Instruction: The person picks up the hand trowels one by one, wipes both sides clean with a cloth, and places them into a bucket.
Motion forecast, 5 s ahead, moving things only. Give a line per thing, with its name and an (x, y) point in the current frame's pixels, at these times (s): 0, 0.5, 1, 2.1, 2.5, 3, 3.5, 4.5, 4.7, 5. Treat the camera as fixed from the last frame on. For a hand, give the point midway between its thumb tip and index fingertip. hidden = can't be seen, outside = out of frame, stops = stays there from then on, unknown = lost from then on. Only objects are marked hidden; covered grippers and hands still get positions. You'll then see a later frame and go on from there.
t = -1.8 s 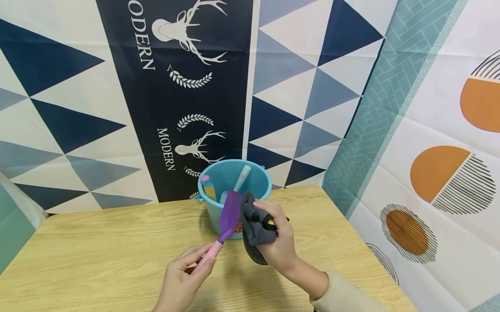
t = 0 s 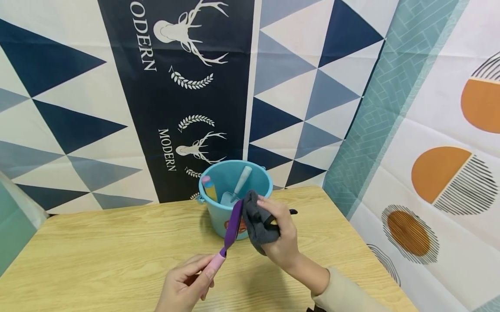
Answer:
purple trowel with pink handle: (227, 243) (218, 236) (227, 244) (218, 234) (219, 237) (221, 234) (224, 243) (222, 244) (217, 238) (212, 236)
dark gray cloth with black loop: (259, 223) (246, 247) (263, 221) (243, 242) (251, 238) (240, 251) (258, 225) (259, 218) (251, 230) (239, 253)
left hand: (225, 260) (219, 255) (224, 262) (220, 254) (219, 255) (221, 253) (223, 259) (220, 260) (219, 257) (214, 255)
right hand: (263, 215) (251, 236) (265, 210) (245, 235) (254, 231) (244, 242) (261, 220) (261, 209) (251, 219) (238, 240)

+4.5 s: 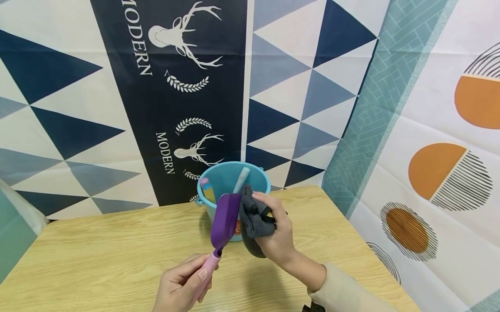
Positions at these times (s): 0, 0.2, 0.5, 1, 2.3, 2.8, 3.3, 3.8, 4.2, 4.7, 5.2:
purple trowel with pink handle: (219, 244) (214, 238) (209, 237) (207, 227) (212, 209) (215, 206) (218, 202) stops
dark gray cloth with black loop: (255, 218) (248, 230) (235, 253) (239, 246) (249, 251) stops
left hand: (217, 261) (216, 257) (211, 255) (206, 245) (208, 224) (211, 218) (214, 212) (215, 211) (217, 212) (219, 206) (221, 197)
right hand: (257, 209) (248, 220) (234, 240) (240, 240) (250, 246) stops

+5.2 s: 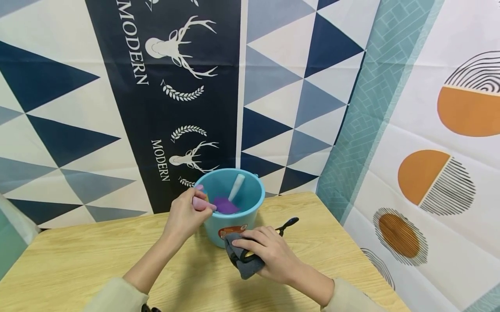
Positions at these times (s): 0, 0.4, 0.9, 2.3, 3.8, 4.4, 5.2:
dark gray cloth with black loop: (245, 256) (243, 255) (243, 257) (245, 255) (247, 257) (256, 255) (260, 256)
left hand: (216, 203) (218, 201) (222, 200) (227, 202) stops
right hand: (245, 252) (243, 251) (243, 253) (245, 252) (248, 254) (258, 251) (262, 255)

